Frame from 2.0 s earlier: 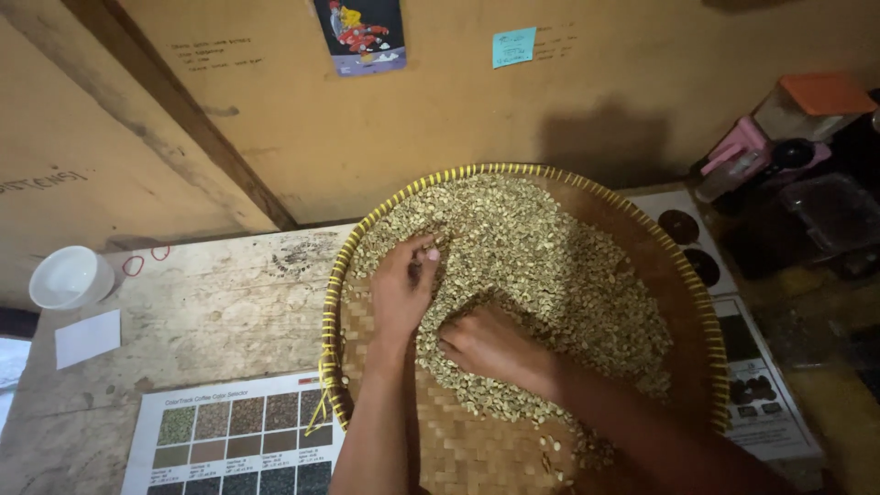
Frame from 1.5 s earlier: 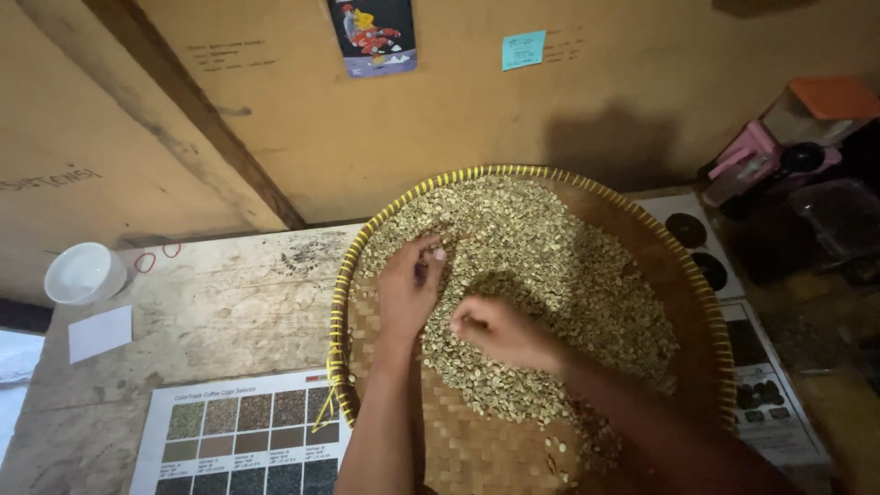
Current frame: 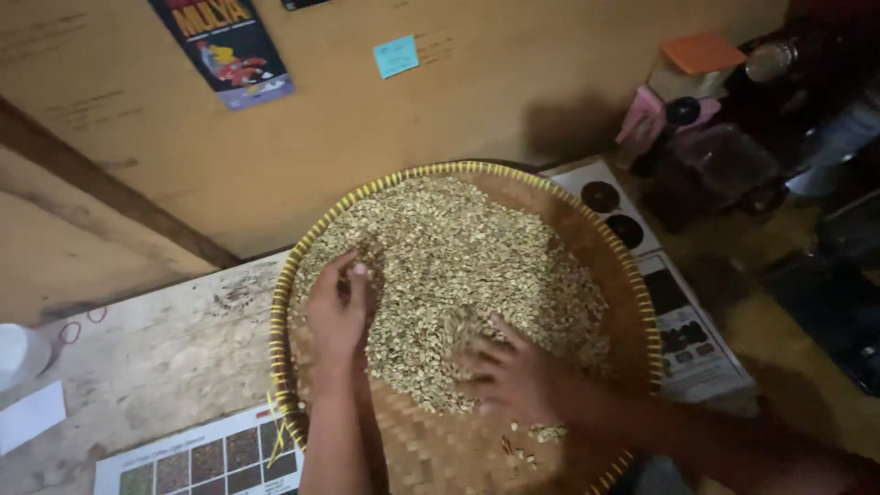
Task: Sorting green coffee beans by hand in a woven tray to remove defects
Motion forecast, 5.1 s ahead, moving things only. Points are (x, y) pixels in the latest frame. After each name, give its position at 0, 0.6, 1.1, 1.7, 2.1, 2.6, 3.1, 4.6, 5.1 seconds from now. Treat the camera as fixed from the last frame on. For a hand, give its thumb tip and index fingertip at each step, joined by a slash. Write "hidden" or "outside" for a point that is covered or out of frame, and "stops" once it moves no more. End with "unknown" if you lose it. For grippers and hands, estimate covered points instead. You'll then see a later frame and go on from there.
pile of green coffee beans: (457, 286) (453, 274) (458, 287) (455, 281) (454, 293) (450, 302) (444, 304) (453, 293) (449, 286)
left hand: (357, 268)/(355, 253) (352, 263)/(349, 249) (427, 282)/(423, 264) (432, 300)/(432, 280) (386, 268)/(380, 253) (368, 264)/(366, 250) (499, 330)/(499, 301) (332, 261)/(335, 245) (273, 271)/(286, 249)
right hand: (486, 424)/(450, 378) (391, 397)/(374, 369) (490, 284)/(482, 267) (486, 316)/(483, 288) (466, 245)/(468, 211) (428, 327)/(414, 315) (549, 302)/(544, 266) (395, 401)/(371, 372) (391, 405)/(363, 385)

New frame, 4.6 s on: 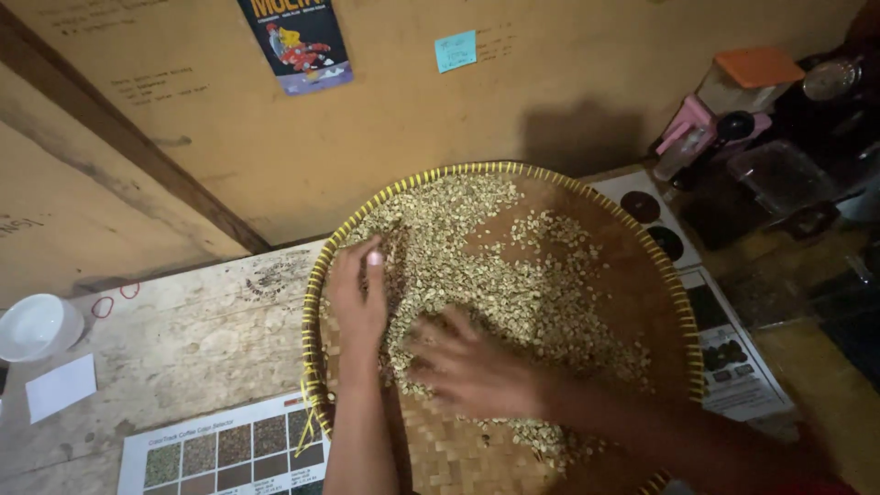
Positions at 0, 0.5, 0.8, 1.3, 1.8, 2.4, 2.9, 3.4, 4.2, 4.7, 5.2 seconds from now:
pile of green coffee beans: (488, 296) (481, 288) (492, 290) (486, 296) (470, 294) (476, 298) (471, 301) (475, 297) (480, 297) (480, 297) (471, 296)
left hand: (375, 255)/(377, 239) (320, 262)/(331, 240) (304, 266)/(317, 243) (325, 261)/(331, 236) (548, 329)/(547, 306) (449, 296)/(462, 271) (437, 275)/(435, 263) (433, 275)/(430, 261) (433, 275)/(429, 258) (432, 275)/(430, 257) (520, 331)/(511, 306)
right hand: (429, 401)/(405, 370) (420, 404)/(393, 382) (371, 380)/(351, 354) (444, 291)/(440, 266) (535, 272)/(529, 251) (518, 307)/(510, 290) (515, 326)/(497, 309) (512, 388)/(503, 381) (529, 402)/(531, 412) (530, 399)/(532, 410) (576, 342)/(577, 359)

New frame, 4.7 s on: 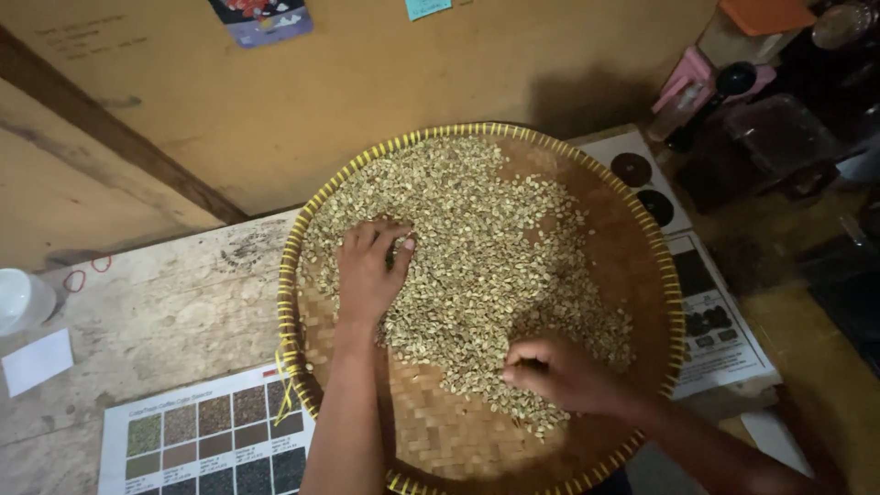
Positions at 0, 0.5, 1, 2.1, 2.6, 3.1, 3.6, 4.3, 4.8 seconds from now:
left hand: (412, 247)/(409, 228) (501, 303)/(493, 278) (540, 321)/(547, 291) (417, 254)/(418, 239) (396, 245)/(396, 229) (376, 236)/(377, 222) (372, 229)/(376, 217) (382, 230)/(382, 215) (382, 229)/(384, 215)
right hand: (511, 371)/(513, 382) (558, 315)/(559, 331) (553, 311)/(556, 311) (487, 396)/(455, 361) (437, 376)/(420, 361) (473, 275)/(473, 252) (456, 243)/(458, 219) (459, 194)/(458, 191) (469, 222)/(473, 219)

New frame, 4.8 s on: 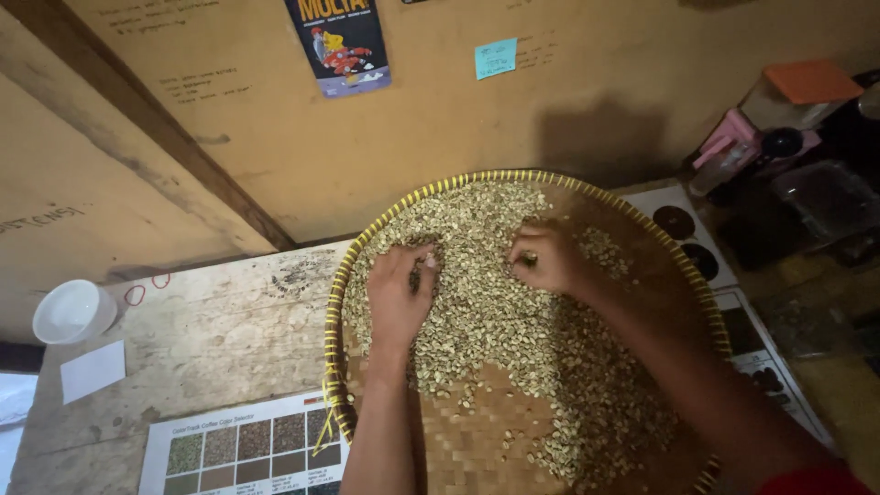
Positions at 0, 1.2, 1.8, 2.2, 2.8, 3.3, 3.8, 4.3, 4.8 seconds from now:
left hand: (430, 263)/(433, 250) (431, 265)/(433, 251) (434, 266)/(434, 249) (443, 262)/(421, 245) (459, 278)/(449, 256) (539, 330)/(542, 319) (430, 277)/(430, 232) (436, 265)/(433, 232) (436, 262)/(432, 229)
right hand: (511, 260)/(516, 258) (497, 233)/(501, 234) (493, 279)/(497, 283) (502, 269)/(501, 250) (535, 289)/(521, 281) (533, 288)/(526, 279) (497, 222)/(492, 220) (475, 221)/(474, 220) (500, 218)/(502, 218)

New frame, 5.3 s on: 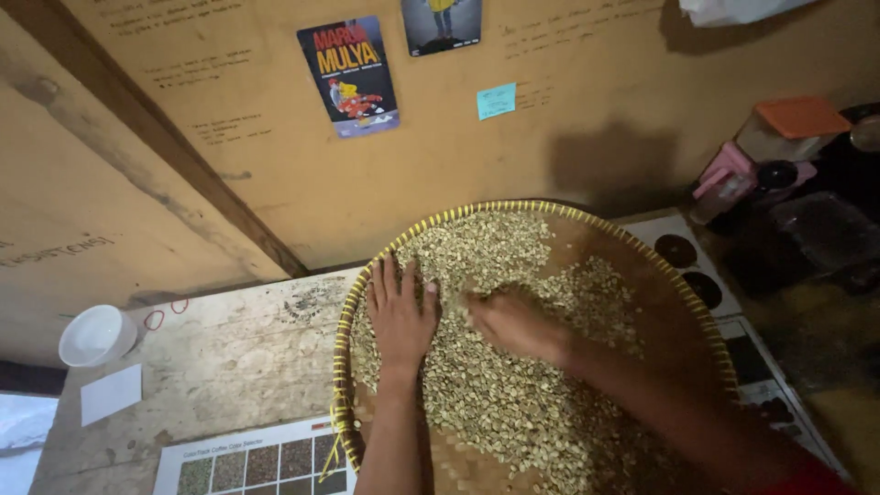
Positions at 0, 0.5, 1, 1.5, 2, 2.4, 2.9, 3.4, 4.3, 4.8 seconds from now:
pile of green coffee beans: (506, 344) (508, 353) (516, 349) (516, 349) (514, 350) (512, 335) (513, 328) (523, 341) (528, 337) (523, 345)
left hand: (434, 286)/(414, 263) (499, 309)/(505, 301) (469, 302)/(469, 280) (451, 294)/(454, 273) (431, 288)/(432, 269) (418, 284)/(418, 265) (432, 283)/(430, 265) (530, 329)/(537, 314) (588, 410)/(575, 358) (488, 353)/(473, 339)
right hand: (479, 316)/(464, 299) (561, 325)/(550, 324) (844, 293)/(834, 293) (653, 424)/(630, 380) (522, 446)/(502, 425) (436, 416)/(416, 389) (448, 463)/(440, 422) (603, 326)/(580, 312) (577, 398)/(556, 390) (583, 360)/(572, 355)

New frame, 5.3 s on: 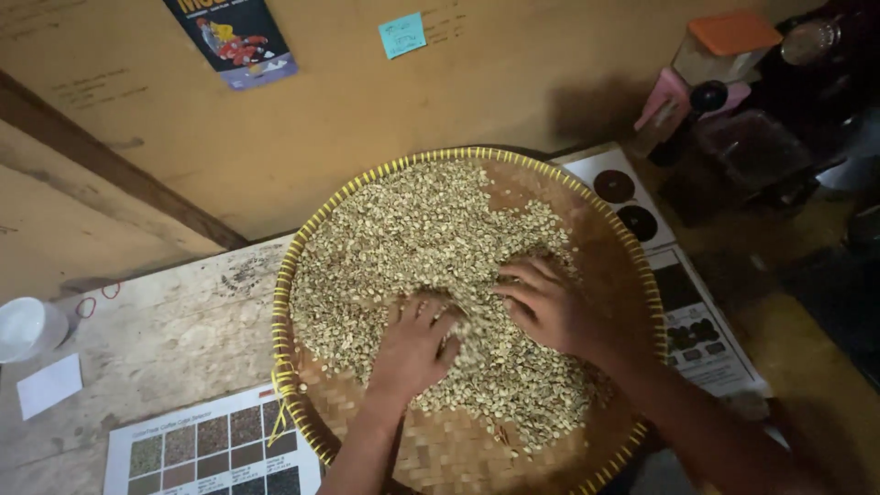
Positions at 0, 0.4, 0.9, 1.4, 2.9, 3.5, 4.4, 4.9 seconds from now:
left hand: (458, 336)/(457, 318) (435, 309)/(431, 292) (437, 315)/(435, 300) (451, 334)/(449, 316) (438, 298)/(424, 273) (439, 307)/(443, 292) (388, 285)/(397, 282) (362, 280)/(364, 273)
right hand: (507, 298)/(495, 293) (462, 314)/(445, 303) (491, 314)/(490, 308) (494, 320)/(491, 315) (506, 274)/(486, 271) (499, 293)/(499, 287) (442, 366)/(427, 352) (439, 338)/(428, 324)

